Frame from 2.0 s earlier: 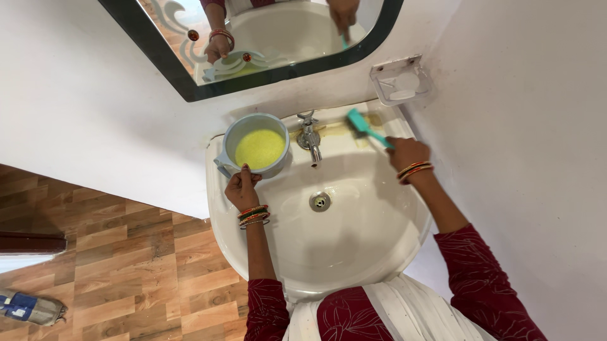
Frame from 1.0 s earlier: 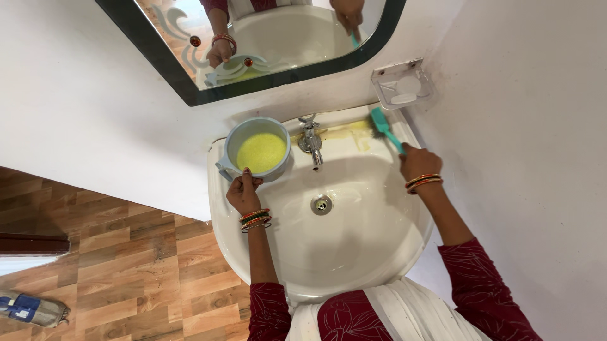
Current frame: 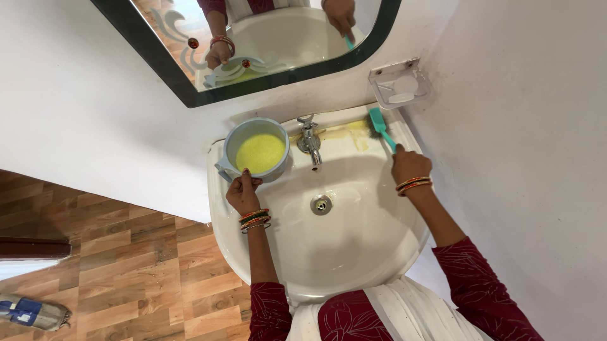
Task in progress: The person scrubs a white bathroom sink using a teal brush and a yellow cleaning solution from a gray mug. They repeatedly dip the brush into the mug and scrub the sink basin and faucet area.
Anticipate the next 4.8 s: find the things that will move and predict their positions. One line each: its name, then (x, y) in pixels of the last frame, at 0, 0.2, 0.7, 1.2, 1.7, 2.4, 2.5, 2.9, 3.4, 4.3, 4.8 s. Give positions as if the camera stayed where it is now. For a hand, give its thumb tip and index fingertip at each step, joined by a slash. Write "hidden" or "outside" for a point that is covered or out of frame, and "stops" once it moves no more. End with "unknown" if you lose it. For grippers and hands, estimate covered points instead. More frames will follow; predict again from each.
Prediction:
teal scrub brush: (387, 136) (361, 139) (355, 147) (338, 145) (373, 145) (341, 156) (355, 155) (358, 140) (358, 152) (364, 141) (350, 158)
right hand: (391, 155)/(398, 150) (366, 159)/(372, 148) (374, 159)/(374, 154) (351, 164)/(353, 151) (385, 161)/(386, 153) (356, 175)/(359, 166) (370, 171)/(372, 164) (364, 162)/(370, 157) (375, 168)/(376, 162) (375, 158)/(378, 154) (371, 172)/(370, 167)

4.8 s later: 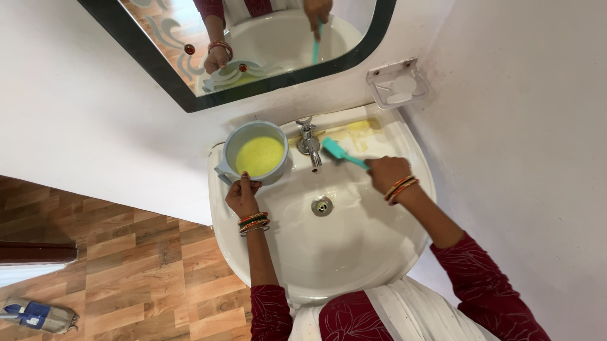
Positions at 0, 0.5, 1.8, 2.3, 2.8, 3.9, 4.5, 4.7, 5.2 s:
teal scrub brush: (349, 158) (358, 140) (355, 145) (356, 154) (339, 151) (360, 155) (347, 167) (357, 187) (317, 178)
right hand: (370, 172)/(370, 167) (365, 159)/(370, 151) (366, 161)/(366, 154) (375, 166)/(371, 160) (355, 169)/(353, 159) (379, 169)/(376, 161) (367, 186)/(365, 175) (375, 204)/(373, 193) (332, 200)/(332, 183)

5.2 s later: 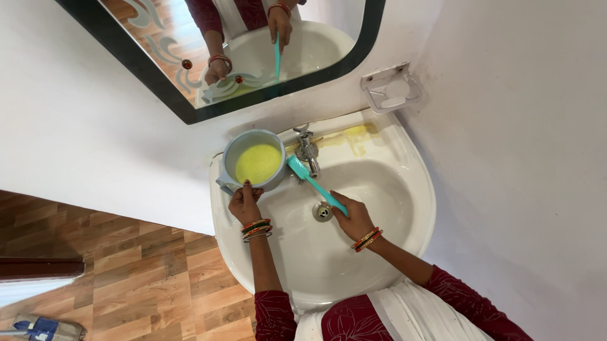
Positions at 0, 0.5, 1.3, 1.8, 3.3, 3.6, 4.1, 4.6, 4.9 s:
teal scrub brush: (316, 185) (302, 171) (306, 169) (312, 174) (315, 174) (299, 176) (310, 172) (313, 188) (307, 173)
right hand: (331, 206)/(331, 189) (314, 191)/(313, 178) (318, 186)/(314, 180) (325, 191)/(318, 194) (331, 190)/(324, 194) (313, 192)/(308, 196) (322, 188)/(316, 191) (327, 203)/(320, 208) (319, 191)/(313, 194)

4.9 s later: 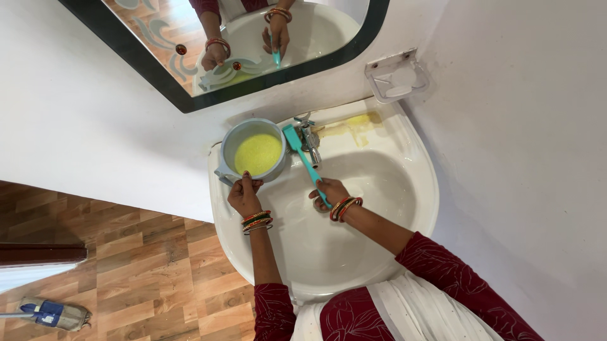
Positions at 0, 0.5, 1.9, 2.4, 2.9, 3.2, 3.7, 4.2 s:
teal scrub brush: (306, 162) (314, 168) (318, 173) (312, 177) (308, 164) (317, 179) (305, 170) (309, 162)
right hand: (319, 181)/(313, 184) (331, 187)/(325, 190) (335, 194)/(328, 198) (328, 199)/(321, 204) (322, 184)/(316, 191) (333, 200)/(327, 205) (320, 191)/(314, 196) (324, 184)/(318, 188)

